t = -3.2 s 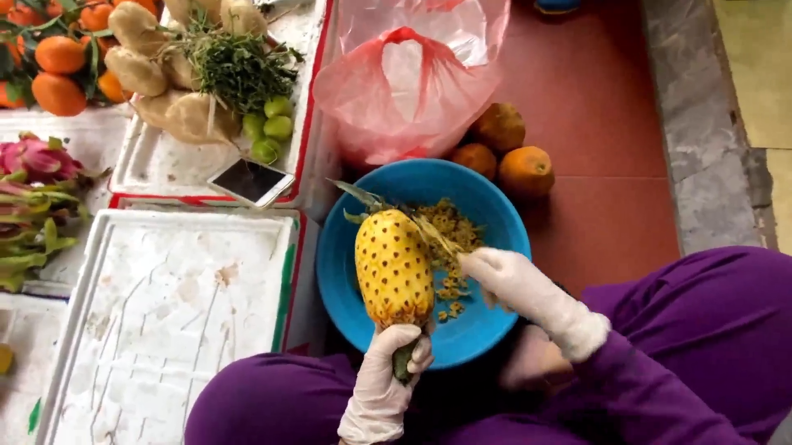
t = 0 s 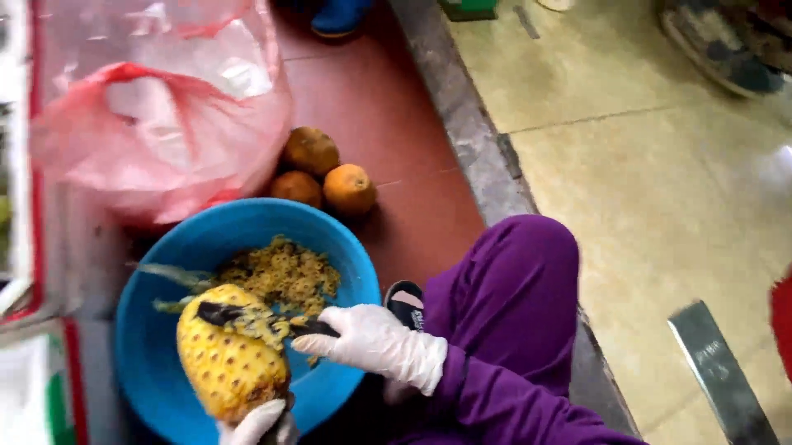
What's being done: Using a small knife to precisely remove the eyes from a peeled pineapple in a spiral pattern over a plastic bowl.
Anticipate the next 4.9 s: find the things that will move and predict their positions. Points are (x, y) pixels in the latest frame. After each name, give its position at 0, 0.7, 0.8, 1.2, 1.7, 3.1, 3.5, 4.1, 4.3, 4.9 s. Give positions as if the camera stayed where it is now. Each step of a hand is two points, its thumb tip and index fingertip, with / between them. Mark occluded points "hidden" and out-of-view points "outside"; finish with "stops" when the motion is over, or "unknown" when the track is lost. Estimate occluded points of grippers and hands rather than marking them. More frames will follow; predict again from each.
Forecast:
peeled yellow pineapple: (233, 352) (244, 361) (250, 362) (247, 365) (236, 363) (238, 362) (222, 359) (229, 355) (220, 359) (229, 348)
dark-bladed peeling knife: (292, 325) (312, 320) (305, 313) (294, 302) (329, 317) (311, 294) (357, 344) (287, 287) (328, 309) (353, 358)
left hand: (274, 408)/(277, 392) (283, 433)/(246, 379) (287, 436)/(250, 381) outside/(243, 380) (272, 442)/(273, 391) outside/(291, 403) (254, 430)/(286, 409) (266, 430)/(279, 393) (261, 419)/(283, 398) (271, 401)/(233, 378)
right hand: (303, 349)/(328, 337) (327, 344)/(343, 328) (317, 337)/(335, 320) (305, 316)/(324, 326) (338, 319)/(341, 338) (319, 298)/(315, 324) (366, 374)/(371, 337) (294, 290)/(295, 308) (338, 316)/(334, 338) (361, 387)/(369, 337)

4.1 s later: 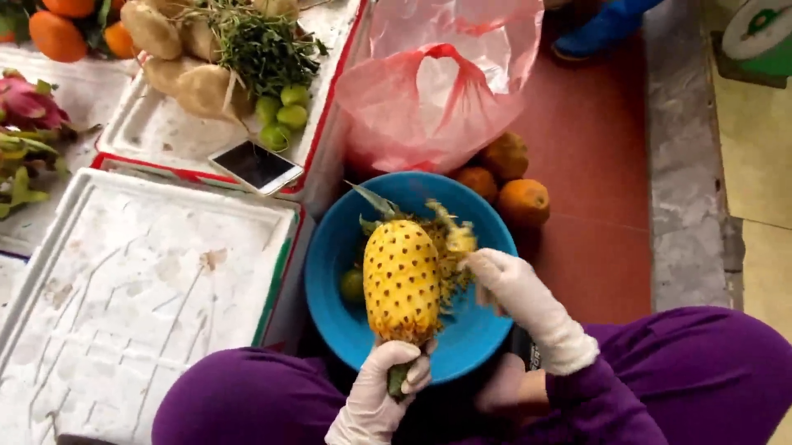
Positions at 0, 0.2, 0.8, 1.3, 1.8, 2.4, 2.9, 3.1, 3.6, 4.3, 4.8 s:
dark-bladed peeling knife: (468, 253) (487, 288) (482, 341) (452, 317) (447, 282) (455, 287) (475, 270) (480, 310) (459, 313) (457, 279) (457, 263)
left hand: (409, 353)/(423, 332) (408, 343)/(428, 338) (408, 336)/(378, 305) (412, 340)/(368, 306) (419, 349)/(379, 306) (419, 356)/(377, 301) (420, 354)/(392, 310) (419, 347)/(392, 306) (418, 343)/(395, 308) (418, 344)/(383, 304) (422, 347)/(388, 304)
right hand: (476, 257)/(463, 273) (495, 297)/(479, 315) (484, 368)/(500, 331) (451, 338)/(479, 327) (440, 293)/(450, 295) (457, 305)/(479, 301) (481, 264)/(469, 303) (485, 315)/(478, 332) (457, 336)/(489, 327) (464, 295)/(466, 304) (460, 262)/(461, 287)

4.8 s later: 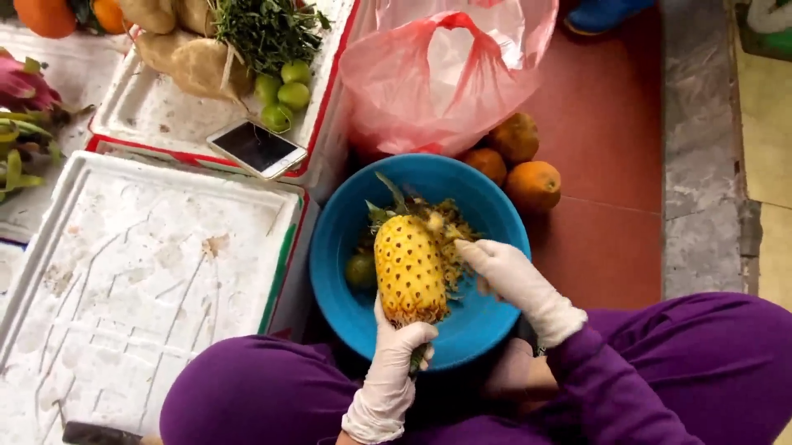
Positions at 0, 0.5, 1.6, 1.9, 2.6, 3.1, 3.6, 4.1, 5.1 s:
peeled yellow pineapple: (410, 272) (414, 270) (434, 281) (440, 284) (402, 267) (409, 270) (405, 264) (410, 266) (392, 257)
dark-bladed peeling knife: (460, 245) (486, 299) (498, 268) (500, 259) (483, 277) (479, 283) (502, 337) (460, 254) (527, 271)
left hand: (425, 332)/(389, 288) (429, 333)/(414, 290) (438, 355)/(423, 298) (439, 364)/(418, 289) (415, 329)/(431, 325) (424, 335)/(419, 296) (418, 320)/(424, 319) (422, 329)/(434, 311) (410, 314)/(429, 311)
right hand: (464, 244)/(464, 269) (485, 327)/(508, 306) (501, 290)/(513, 286) (508, 289)/(507, 275) (490, 283)/(476, 310) (483, 315)/(489, 293) (510, 368)/(523, 332) (465, 277)/(475, 267) (529, 262)/(531, 286)

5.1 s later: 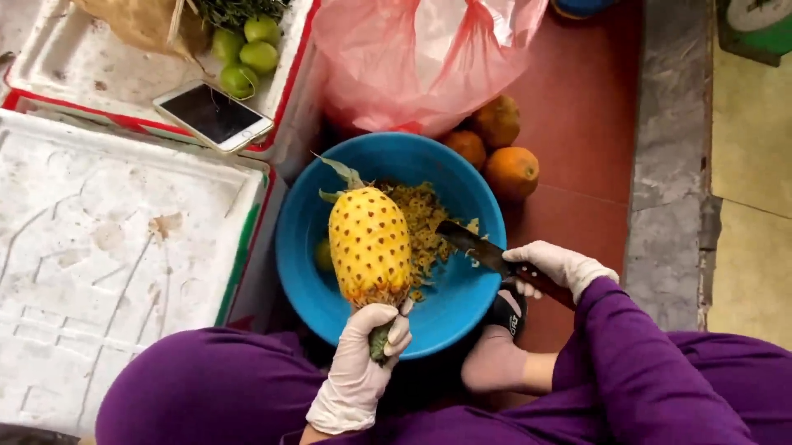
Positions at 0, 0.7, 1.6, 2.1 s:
peeled yellow pineapple: (370, 247) (343, 262) (357, 256) (373, 254)
dark-bladed peeling knife: (507, 262) (549, 262) (558, 250) (577, 235)
left hand: (388, 310)/(408, 306) (370, 302)/(309, 269) (379, 299)/(322, 263) (395, 299)/(337, 257)
right hand: (510, 253)/(510, 277) (562, 260)/(566, 267) (547, 246)/(578, 265) (594, 241)/(556, 223)

